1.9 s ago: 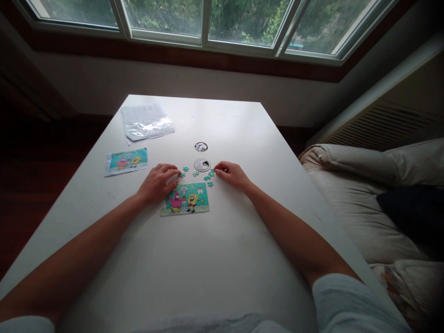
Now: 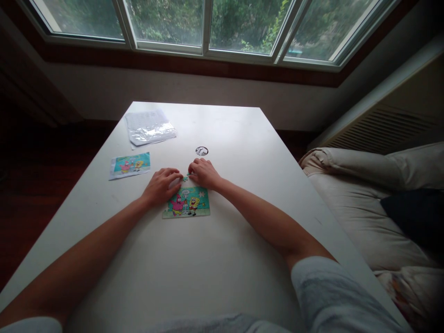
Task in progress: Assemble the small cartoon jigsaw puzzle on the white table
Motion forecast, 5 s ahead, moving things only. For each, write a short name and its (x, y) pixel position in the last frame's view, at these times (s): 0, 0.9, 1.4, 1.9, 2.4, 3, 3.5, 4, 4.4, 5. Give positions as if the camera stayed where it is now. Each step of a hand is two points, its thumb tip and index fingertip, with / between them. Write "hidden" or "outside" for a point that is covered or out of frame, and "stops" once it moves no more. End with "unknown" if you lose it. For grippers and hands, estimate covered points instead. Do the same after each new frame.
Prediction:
small teal jigsaw piece: (189, 174) (189, 173) (191, 174) (200, 179) (201, 191) (201, 193) hidden hidden hidden hidden
left hand: (179, 185)/(184, 178) (179, 185)/(183, 178) (179, 185)/(183, 178) (187, 197)/(193, 188) (192, 206)/(197, 194) (192, 205)/(199, 196) (191, 206)/(200, 197) (191, 205)/(203, 194) stops
right hand: (190, 176)/(190, 173) (191, 174)/(189, 172) (193, 176)/(192, 173) (203, 182)/(202, 179) (204, 193)/(203, 193) (203, 193)/(203, 194) (206, 194)/(204, 195) stops

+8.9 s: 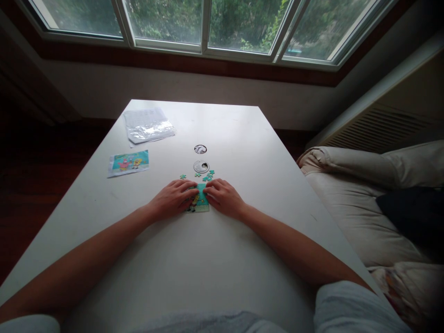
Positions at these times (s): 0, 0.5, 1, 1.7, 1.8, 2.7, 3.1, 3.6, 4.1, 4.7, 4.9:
partly assembled cartoon jigsaw puzzle: (191, 199) (192, 198) (194, 194) (204, 192) (206, 194) (207, 197) (209, 201) (208, 201) stops
small teal jigsaw piece: (206, 179) (206, 179) (206, 179) (206, 179) (206, 179) (209, 175) (204, 170) (204, 170) (200, 175) hidden hidden
left hand: (192, 200)/(200, 193) (194, 208)/(203, 191) (191, 201)/(198, 187) (189, 194)/(195, 186) (189, 196)/(196, 187) (190, 203)/(196, 188) (191, 206)/(199, 191) (185, 189)/(189, 182) (181, 183)/(183, 181) stops
right hand: (207, 196)/(204, 194) (206, 199)/(202, 195) (209, 193)/(207, 194) (222, 177)/(218, 177) (220, 176)/(216, 175) (213, 176)/(212, 175) (208, 176)/(206, 173) (208, 175)/(205, 176) (202, 179)/(199, 178) (202, 196)/(202, 185) (198, 196)/(197, 186)

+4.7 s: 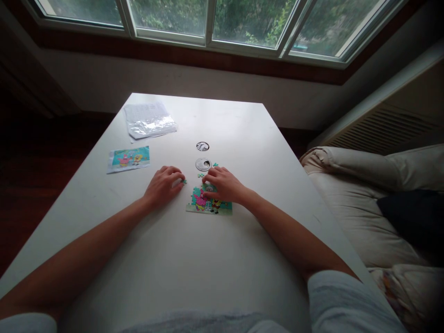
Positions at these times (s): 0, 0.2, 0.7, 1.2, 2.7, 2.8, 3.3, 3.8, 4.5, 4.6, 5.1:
left hand: (182, 183)/(185, 181) (183, 184)/(185, 181) (183, 182)/(185, 179) (190, 185)/(191, 182) (189, 182)/(190, 183) (190, 182)/(190, 183) (191, 184)/(193, 183) (191, 185)/(194, 183) (192, 187)/(194, 186) stops
right hand: (204, 194)/(204, 184) (200, 194)/(199, 185) (200, 189)/(199, 183) (198, 188)/(198, 184) (200, 181)/(201, 184) (200, 182)/(201, 184) (200, 183)/(201, 185) (199, 185)/(200, 186) (200, 184)/(201, 186) stops

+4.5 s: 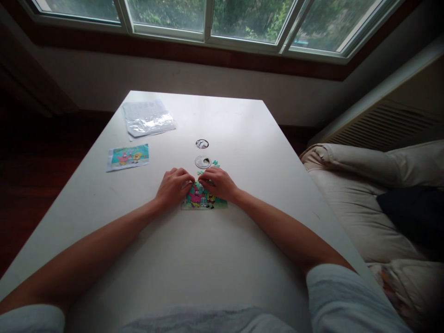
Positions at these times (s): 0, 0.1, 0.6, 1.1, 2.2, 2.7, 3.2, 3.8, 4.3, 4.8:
small teal jigsaw piece: (192, 181) (192, 181) hidden hidden (190, 184) (190, 183) (190, 182) (184, 177) (184, 179) (191, 178)
left hand: (191, 184)/(194, 183) (191, 184)/(194, 183) (193, 184)/(196, 185) (190, 185)/(194, 185) (190, 185)/(194, 183) (190, 184)/(193, 182) (190, 184)/(193, 181) (180, 178)/(182, 176) (183, 178)/(181, 179) (188, 184)/(189, 183)
right hand: (200, 181)/(201, 183) (201, 181)/(201, 183) (202, 178)/(202, 181) (202, 180)/(202, 181) (200, 187)/(200, 182) (200, 187)/(199, 183) (200, 187)/(199, 183) (221, 168)/(219, 166) (213, 171)/(211, 169) (203, 176)/(203, 174)

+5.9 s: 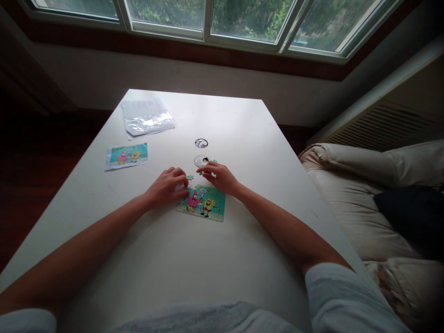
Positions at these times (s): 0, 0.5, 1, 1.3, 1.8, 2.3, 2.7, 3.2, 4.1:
partly assembled cartoon jigsaw puzzle: (202, 202) (203, 202) (207, 197) (207, 197) (207, 196) (207, 184) (206, 180) stops
small green jigsaw piece: (201, 173) (201, 178) (201, 177) (202, 178) (218, 173) hidden hidden hidden hidden
small teal jigsaw piece: (215, 162) (215, 162) (215, 162) (215, 162) (215, 162) (215, 160) (213, 159) (199, 161) (195, 168)
left hand: (188, 192)/(187, 189) (189, 194)/(190, 189) (194, 198)/(193, 188) (193, 196)/(193, 187) (191, 202)/(195, 188) (193, 195)/(196, 182) (194, 186)/(197, 175) (195, 178)/(193, 172) (191, 178)/(191, 172)
right hand: (204, 174)/(198, 172) (200, 179)/(200, 176) (201, 177)/(200, 174) (202, 177)/(201, 173) (215, 164)/(214, 160) (217, 160)/(215, 156) (216, 159)/(213, 156) (202, 162)/(199, 160) (198, 167)/(195, 167)

